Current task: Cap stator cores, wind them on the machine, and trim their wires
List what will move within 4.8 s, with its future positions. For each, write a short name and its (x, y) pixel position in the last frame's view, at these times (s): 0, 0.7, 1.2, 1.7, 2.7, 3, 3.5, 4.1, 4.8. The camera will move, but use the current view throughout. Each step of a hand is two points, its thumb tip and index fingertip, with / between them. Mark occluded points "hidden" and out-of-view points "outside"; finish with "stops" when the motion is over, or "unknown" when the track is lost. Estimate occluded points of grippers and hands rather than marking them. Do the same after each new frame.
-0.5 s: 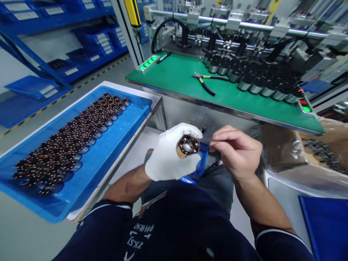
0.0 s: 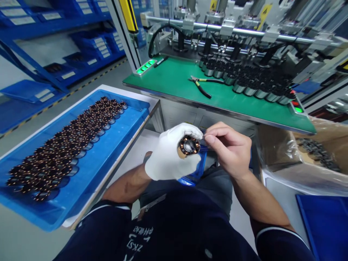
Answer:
copper-wound stator core: (189, 146) (199, 152) (200, 149) (201, 147) (196, 143) (189, 145) (174, 149) (193, 144) (180, 136)
left hand: (198, 154)/(199, 140) (212, 168)/(214, 149) (214, 158)/(216, 144) (217, 159)/(214, 135) (196, 158)/(203, 145) (174, 136)/(194, 150) (162, 124)/(179, 130) (196, 161)/(193, 134) (186, 148)/(181, 128)
right hand: (206, 141)/(207, 141) (211, 167)/(209, 149) (213, 161)/(214, 156) (218, 149)/(216, 152) (210, 150)/(208, 151) unknown

